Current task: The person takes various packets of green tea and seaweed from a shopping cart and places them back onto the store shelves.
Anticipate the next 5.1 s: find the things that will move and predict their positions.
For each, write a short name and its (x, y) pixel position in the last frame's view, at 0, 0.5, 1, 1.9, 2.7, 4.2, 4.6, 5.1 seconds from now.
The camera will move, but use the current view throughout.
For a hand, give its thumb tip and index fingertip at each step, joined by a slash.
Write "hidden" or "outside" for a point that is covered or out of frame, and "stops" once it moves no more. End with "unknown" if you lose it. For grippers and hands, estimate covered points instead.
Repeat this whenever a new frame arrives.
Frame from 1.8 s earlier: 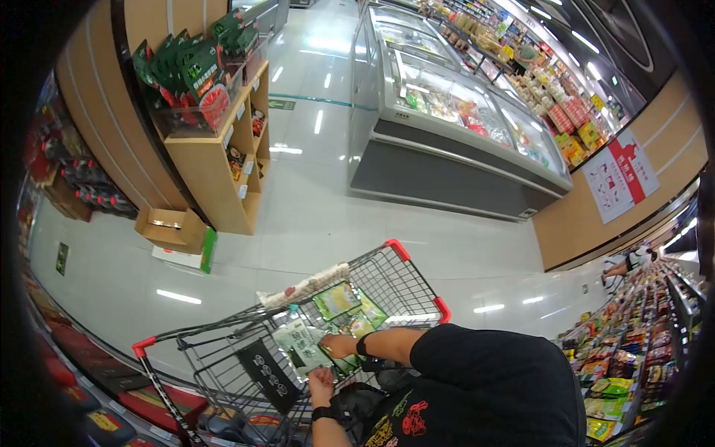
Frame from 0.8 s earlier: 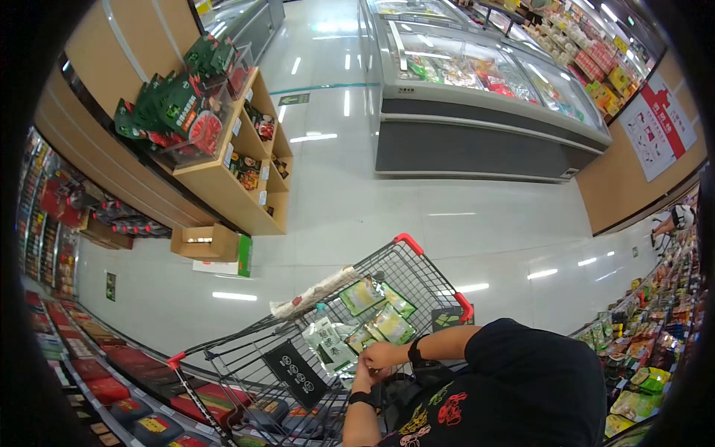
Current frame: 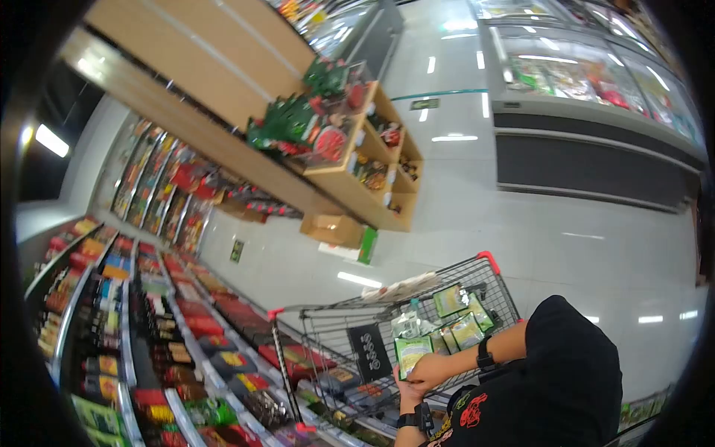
green and yellow tea packet: (413, 355) outside outside hidden hidden hidden hidden hidden
left hand: (397, 366)/(415, 357) outside/(405, 441) unknown
right hand: (416, 387)/(418, 380) outside/(423, 446) outside unknown

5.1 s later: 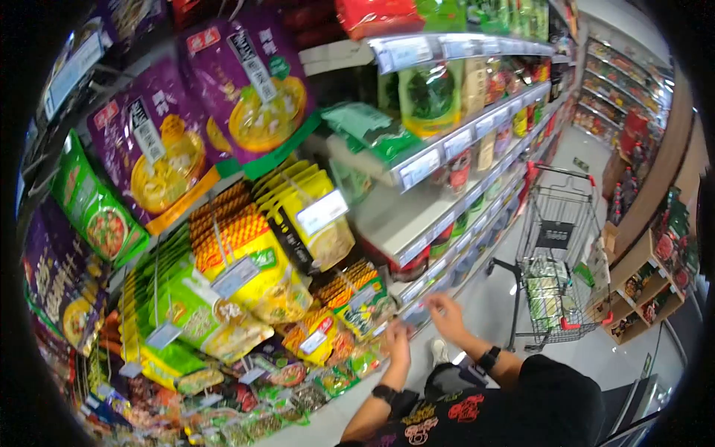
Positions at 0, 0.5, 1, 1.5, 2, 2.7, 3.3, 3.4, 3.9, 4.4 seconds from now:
wire shopping cart with red corners: (555, 263) (555, 263) (566, 268) (561, 271) (570, 265) stops
left hand: (403, 325)/(401, 320) (440, 371)/(442, 373) (574, 316)/(573, 316) (592, 288)/(590, 290) (584, 271)/(581, 274) (571, 272)/(568, 274) (559, 262)/(555, 264) (560, 260)/(555, 261) stops
right hand: (431, 305)/(429, 299) (511, 372)/(513, 361) (594, 332)/(595, 325) (593, 312)/(595, 312) (601, 297)/(604, 300) (588, 287)/(581, 297) (582, 278)/(577, 283) (579, 276)/(574, 282) (571, 262)/(567, 272) (567, 266)/(561, 274)

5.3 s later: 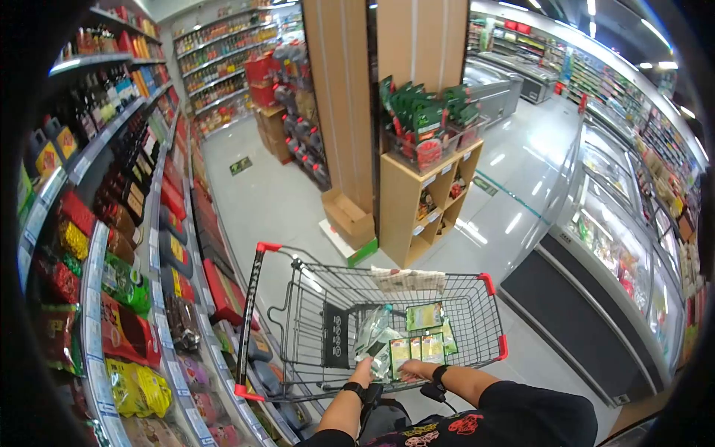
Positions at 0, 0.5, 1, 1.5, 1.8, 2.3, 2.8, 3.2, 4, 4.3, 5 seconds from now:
white and silver tea packet: (377, 344) (376, 346) (375, 334) (372, 326) (378, 336) (425, 324) (555, 343) (605, 410) (633, 402) (621, 406) hidden
left hand: (375, 362)/(373, 358) (369, 366)/(366, 359) (368, 348)/(373, 352) (373, 335)/(378, 337) (382, 331)/(387, 334) (446, 337)/(437, 341) (562, 390)/(570, 385) (599, 438)/(608, 430) (625, 423)/(637, 410) (617, 424)/(629, 410) unknown
right hand: (396, 368)/(399, 372) (395, 349)/(397, 353) (387, 330)/(389, 338) (393, 329)/(392, 339) (393, 320)/(391, 331) (427, 317)/(421, 323) (561, 336)/(541, 365) (616, 408)/(604, 442) unknown

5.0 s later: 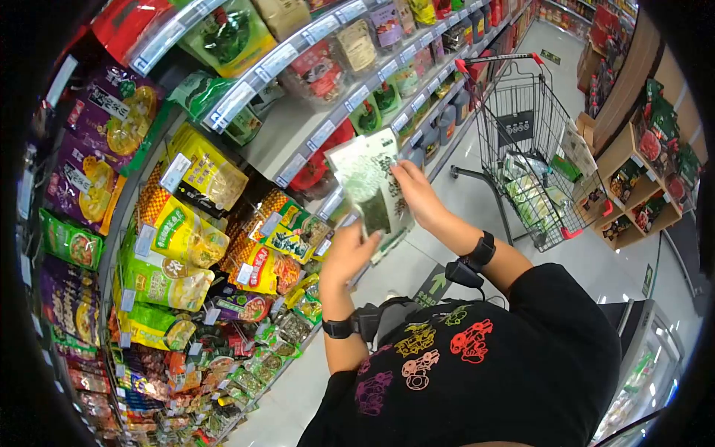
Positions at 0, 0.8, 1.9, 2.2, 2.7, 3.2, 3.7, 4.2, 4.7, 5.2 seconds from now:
white and silver tea packet: (374, 190) (276, 135) hidden hidden hidden hidden hidden hidden hidden hidden
left hand: (380, 239)/(373, 226) (265, 156)/(264, 149) (262, 111)/(257, 100) (262, 110)/(257, 99) (265, 109)/(261, 102) (263, 111)/(258, 106) (260, 109)/(261, 107) (278, 159)/(270, 150) (381, 233)/(384, 230) (464, 210)/(462, 213)
right hand: (394, 167)/(387, 169) (283, 132)/(294, 101) (265, 104)/(261, 98) (263, 99)/(260, 96) (263, 101)/(259, 96) (262, 97)/(259, 90) (259, 114)/(254, 103) (275, 132)/(269, 113) (390, 161)/(388, 151) (523, 182)/(522, 181)

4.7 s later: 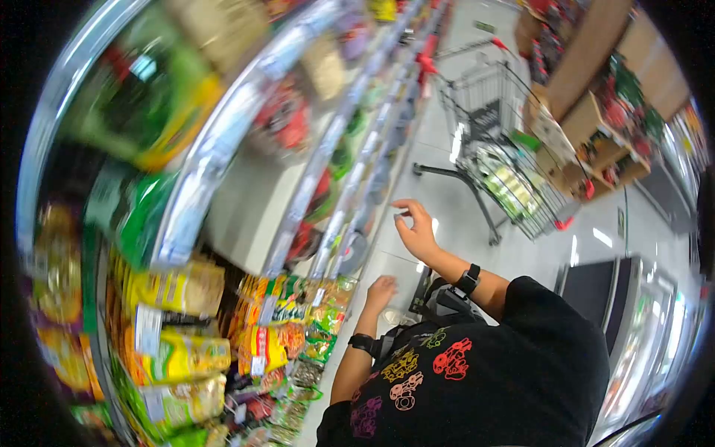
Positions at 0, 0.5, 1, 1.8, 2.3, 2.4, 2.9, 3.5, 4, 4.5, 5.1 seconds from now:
green and yellow tea packet: hidden (499, 178) (499, 178) (499, 181) (493, 186) (495, 187) (506, 187) (514, 183) (548, 173) (544, 181) (419, 199)
left hand: (392, 282)/(393, 278) (462, 228)/(460, 231) (544, 168)/(545, 170) (494, 155)/(490, 159) (502, 167)/(498, 164) (504, 172)/(500, 169) (514, 180)/(512, 178) (520, 186)/(526, 181) (561, 168)/(559, 169) (568, 156)/(569, 154) (373, 225)/(332, 193)
right hand: (401, 217)/(397, 206) (521, 191)/(518, 189) (556, 185)/(552, 186) (518, 165)/(522, 167) (515, 166)/(519, 167) (515, 170)/(517, 170) (523, 174)/(527, 173) (526, 180)/(525, 179) (577, 163)/(578, 160) (574, 188)/(577, 164) (478, 229)/(458, 209)

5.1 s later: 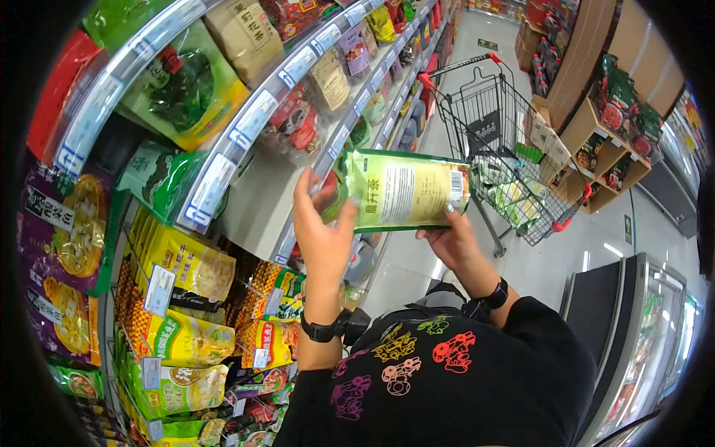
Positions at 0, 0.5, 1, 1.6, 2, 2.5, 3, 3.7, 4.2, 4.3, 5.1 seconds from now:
green and yellow tea packet: (404, 191) (372, 246) (342, 277) (368, 259) (363, 255) (382, 236) (392, 210) (276, 200) (251, 216) (244, 220) hidden
left hand: (352, 197)/(320, 171) (315, 236)/(314, 236) (295, 245)/(295, 239) (332, 240)/(330, 221) (333, 246)/(329, 225) (365, 232)/(342, 205) (418, 240)/(372, 190) (283, 216)/(282, 209) (230, 214)/(215, 219) (225, 213)/(209, 214) (220, 210)/(210, 211)
right hand: (449, 207)/(433, 193) (423, 274)/(411, 249) (375, 332)/(363, 316) (383, 318)/(376, 302) (378, 313)/(369, 295) (390, 288)/(387, 264) (404, 246)/(406, 216) (314, 208)/(297, 176) (246, 194)/(239, 186) (234, 192)/(229, 186) (232, 188)/(225, 183)

